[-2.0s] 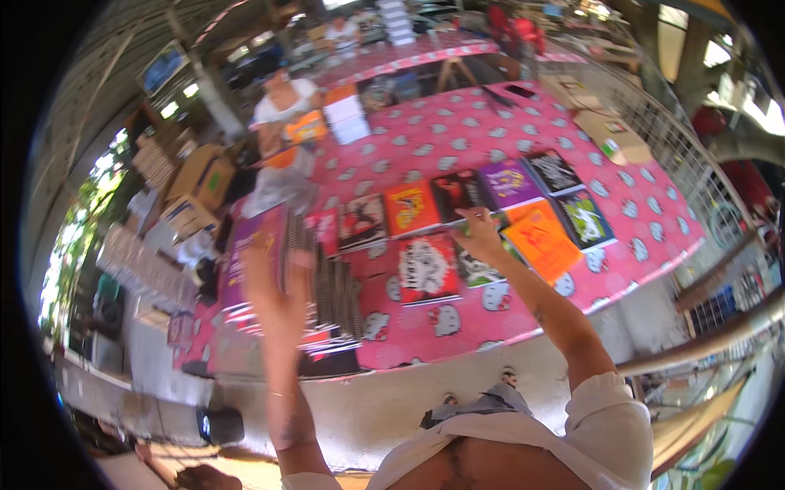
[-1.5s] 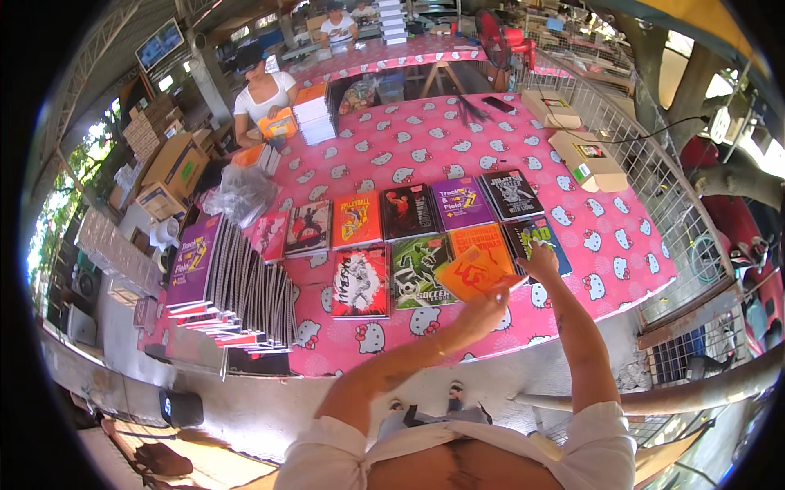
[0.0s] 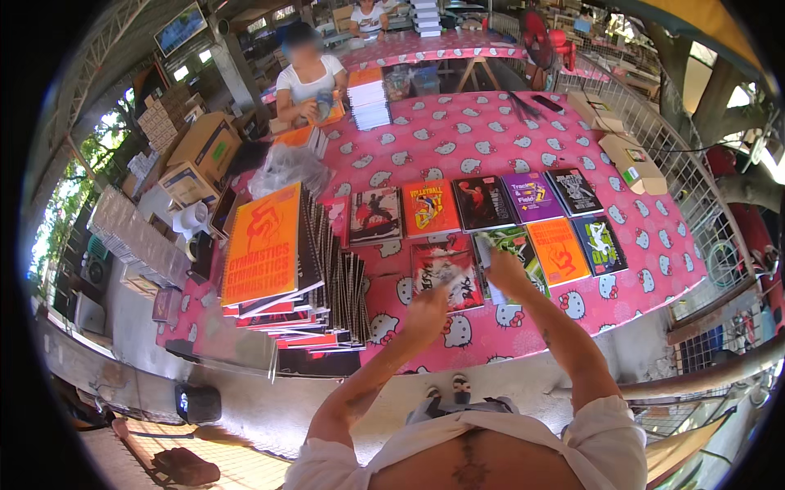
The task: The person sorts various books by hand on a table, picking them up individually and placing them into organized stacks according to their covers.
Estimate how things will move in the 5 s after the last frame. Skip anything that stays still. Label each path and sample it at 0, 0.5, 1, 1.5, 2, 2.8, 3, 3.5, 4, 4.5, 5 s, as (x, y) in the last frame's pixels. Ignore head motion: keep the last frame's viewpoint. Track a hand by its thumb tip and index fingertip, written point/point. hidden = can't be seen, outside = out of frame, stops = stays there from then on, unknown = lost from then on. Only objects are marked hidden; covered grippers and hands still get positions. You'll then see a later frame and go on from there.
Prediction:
red baseball notebook: (445, 272) (148, 202) (261, 248) (261, 248) hidden hidden hidden hidden hidden hidden hidden
green soccer notebook: (509, 260) (263, 222) (313, 264) (313, 264) hidden hidden hidden hidden hidden hidden hidden
pink tennis notebook: hidden hidden hidden (230, 166) (260, 229) (260, 229) (260, 229) (260, 229) hidden hidden hidden
gray and red karate notebook: (374, 214) (374, 214) (374, 214) (301, 107) (341, 215) hidden hidden hidden hidden hidden hidden
orange volleyball notebook: (429, 207) (429, 207) (429, 207) (429, 207) (429, 207) (429, 207) (433, 209) (407, 156) (216, 208) (257, 231) (257, 231)
black basketball notebook: (483, 202) (483, 202) (483, 202) (483, 202) (483, 202) (483, 202) (481, 202) (541, 142) (270, 229) hidden hidden
purple track and field notebook: (531, 196) (531, 196) (531, 196) (531, 196) (531, 196) (531, 196) (531, 196) (531, 196) (531, 196) (531, 196) (489, 194)
black jiu-jitsu notebook: (574, 191) (574, 191) (574, 191) (574, 191) (574, 191) (574, 191) (574, 191) (574, 191) (574, 191) (574, 191) (559, 182)
left hand: (446, 300)/(448, 284) (190, 291)/(177, 261) (262, 272)/(261, 266) (206, 189)/(204, 182) (220, 275)/(233, 235) (326, 320)/(323, 281) (426, 231)/(414, 226) (392, 184)/(376, 168) (178, 263)/(171, 245) (472, 238)/(463, 217) (486, 202)/(474, 198)
right hand: (486, 271)/(496, 252) (323, 231)/(286, 224) (366, 252)/(355, 237) (326, 162)/(320, 150) (350, 189)/(357, 165) (460, 216)/(473, 198) (470, 201)/(476, 183) (542, 160)/(541, 156) (332, 191)/(296, 191) (511, 213)/(522, 195) (569, 182)/(570, 170)

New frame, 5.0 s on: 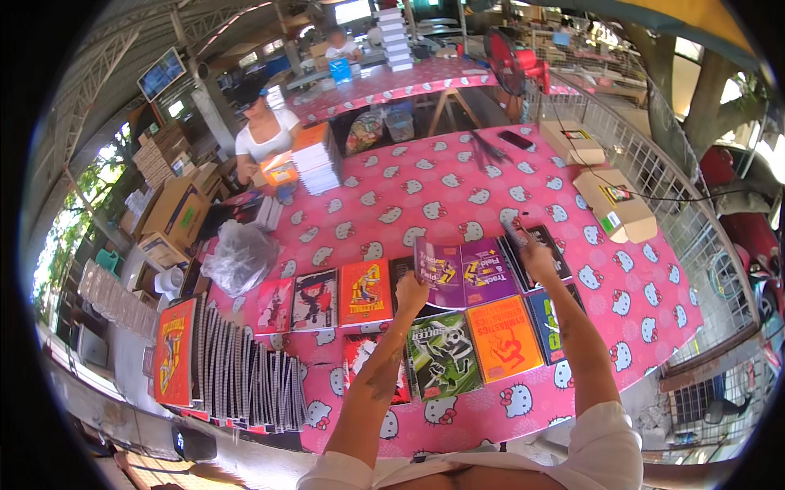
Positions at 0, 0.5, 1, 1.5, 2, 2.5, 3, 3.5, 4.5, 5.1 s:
purple track and field notebook: (442, 272) (81, 338) (169, 378) (169, 378) (169, 378) hidden hidden hidden hidden hidden
black jiu-jitsu notebook: (530, 249) (371, 184) hidden hidden hidden hidden hidden hidden hidden hidden
orange gymnastics notebook: (504, 337) (504, 337) (504, 337) (505, 336) (324, 401) (134, 300) (189, 303) (187, 323) (181, 339) (181, 339)
navy and green badminton notebook: (551, 323) (551, 323) (551, 323) (571, 323) (553, 332) (169, 362) (186, 370) stops
red baseball notebook: (372, 367) (372, 367) (372, 367) (372, 367) (372, 367) (372, 367) (372, 367) (372, 367) (230, 467) (124, 379)
green soccer notebook: (443, 355) (443, 355) (443, 355) (443, 355) (443, 355) (443, 355) (443, 355) (443, 355) (465, 348) (475, 348)
left hand: (438, 281)/(427, 275) (100, 365)/(81, 348) (156, 372)/(138, 354) (511, 376)/(525, 358) (233, 419)/(228, 397) (118, 263)/(121, 247) (166, 303)/(166, 285) (148, 332)/(145, 315) (179, 442)/(165, 423) (81, 370)/(71, 357)
right hand: (541, 249)/(544, 233) (379, 223)/(379, 214) (378, 317)/(368, 297) (572, 326)/(591, 303) (586, 323)/(594, 274) (202, 345)/(204, 306) (211, 345)/(216, 306) (281, 354)/(278, 326) (472, 353)/(491, 310) (491, 357)/(517, 317)

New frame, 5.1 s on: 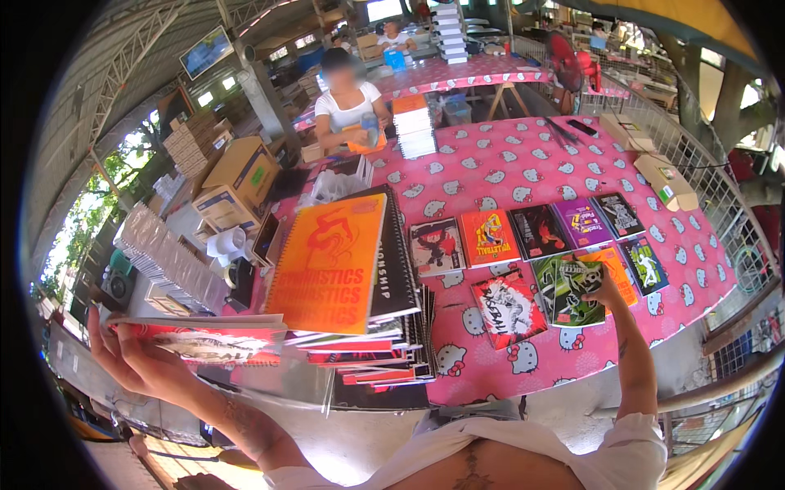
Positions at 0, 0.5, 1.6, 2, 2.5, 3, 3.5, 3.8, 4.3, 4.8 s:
red baseball notebook: (202, 339) (129, 229) (326, 284) hidden hidden hidden hidden hidden hidden hidden
green soccer notebook: (568, 289) (408, 177) (338, 210) hidden hidden hidden hidden hidden hidden hidden
gray and red karate notebook: (437, 247) hidden (434, 142) (295, 261) hidden hidden hidden hidden hidden hidden
pink tennis notebook: hidden hidden hidden (127, 220) (295, 269) (295, 269) (295, 269) (295, 269) hidden hidden
orange volleyball notebook: (488, 236) (488, 236) (488, 236) (488, 236) (488, 236) (487, 234) (537, 263) outside (264, 276) (320, 242)
black basketball notebook: (540, 230) (540, 230) (540, 230) (540, 230) (540, 230) (538, 229) (509, 238) (536, 192) (340, 238) hidden
left hand: (110, 330)/(90, 309) (167, 137)/(165, 118) (287, 248)/(281, 238) (91, 174)/(100, 155) (339, 342)/(349, 272) (465, 260)/(447, 258) (500, 312)/(506, 290) outside/(163, 474) (258, 159)/(274, 150) (280, 226)/(273, 201)
right hand: (581, 296)/(596, 260) (428, 171)/(434, 135) (488, 159)/(478, 160) (356, 304)/(339, 288) (527, 233)/(531, 226) (526, 236)/(539, 217) (512, 248)/(521, 215) (551, 173)/(547, 159) (366, 227)/(355, 198) (374, 177)/(365, 165)

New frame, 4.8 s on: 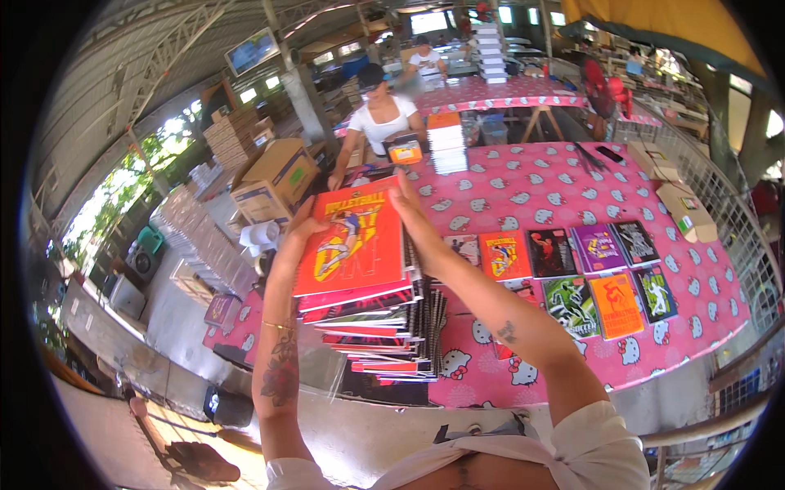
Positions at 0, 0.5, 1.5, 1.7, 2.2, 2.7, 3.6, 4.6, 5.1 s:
orange volleyball notebook: (351, 239) (322, 242) (322, 242) hidden hidden hidden hidden hidden hidden
purple track and field notebook: (597, 247) (597, 247) (585, 231) (494, 179) (340, 233) stops
black jiu-jitsu notebook: (635, 243) (635, 243) (656, 189) (604, 159) hidden hidden hidden hidden hidden
orange gymnastics notebook: (616, 304) (616, 304) (616, 304) (616, 304) (616, 304) (613, 310) (628, 327) (604, 310) (609, 320)
red baseball notebook: (521, 298) (521, 298) (521, 298) (521, 298) (521, 298) (521, 298) (521, 298) (635, 329) (630, 334)
left hand: (317, 221)/(314, 200) (367, 432)/(429, 347) (568, 251)/(571, 236) (445, 238)/(380, 201) (274, 245)/(241, 208) (633, 373)/(631, 335) (554, 309)/(538, 299) (625, 330)/(610, 319) (438, 265)/(421, 261)
right hand: (399, 187)/(396, 177) (555, 252)/(569, 237) (659, 208)/(675, 194) (621, 179)/(635, 141) (473, 255)/(476, 222) (650, 313)/(659, 294) (651, 316)/(648, 307) (655, 319)/(652, 319) (667, 315)/(670, 305)

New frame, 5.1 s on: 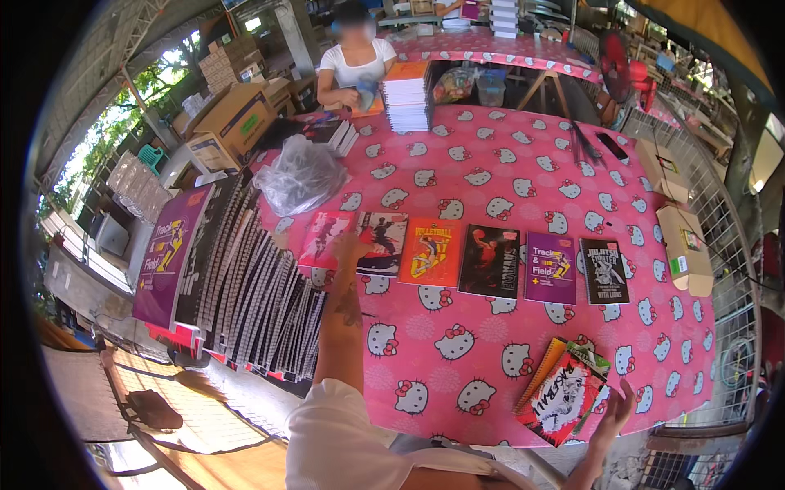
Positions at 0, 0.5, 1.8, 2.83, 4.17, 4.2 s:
gray and red karate notebook: (381, 243) (552, 330) (588, 376) hidden hidden hidden
pink tennis notebook: (325, 238) (289, 250) (553, 381) (539, 378) hidden hidden
orange volleyball notebook: (430, 251) (430, 251) (430, 251) (429, 253) (630, 423) (630, 423)
black basketball notebook: (491, 261) (491, 261) (491, 261) (577, 380) hidden hidden
black jiu-jitsu notebook: (605, 271) (605, 271) (605, 271) (605, 271) (620, 361) (598, 374)
left hand: (366, 243)/(349, 235) (354, 232)/(343, 232) (526, 380)/(512, 352) (403, 249)/(392, 243) (531, 272)/(514, 256) (533, 270)/(517, 255)
right hand: (612, 392)/(622, 379) (578, 350)/(586, 338) (589, 391)/(607, 381) (594, 392)/(606, 383) (624, 358)/(622, 348) (616, 367)/(612, 356)

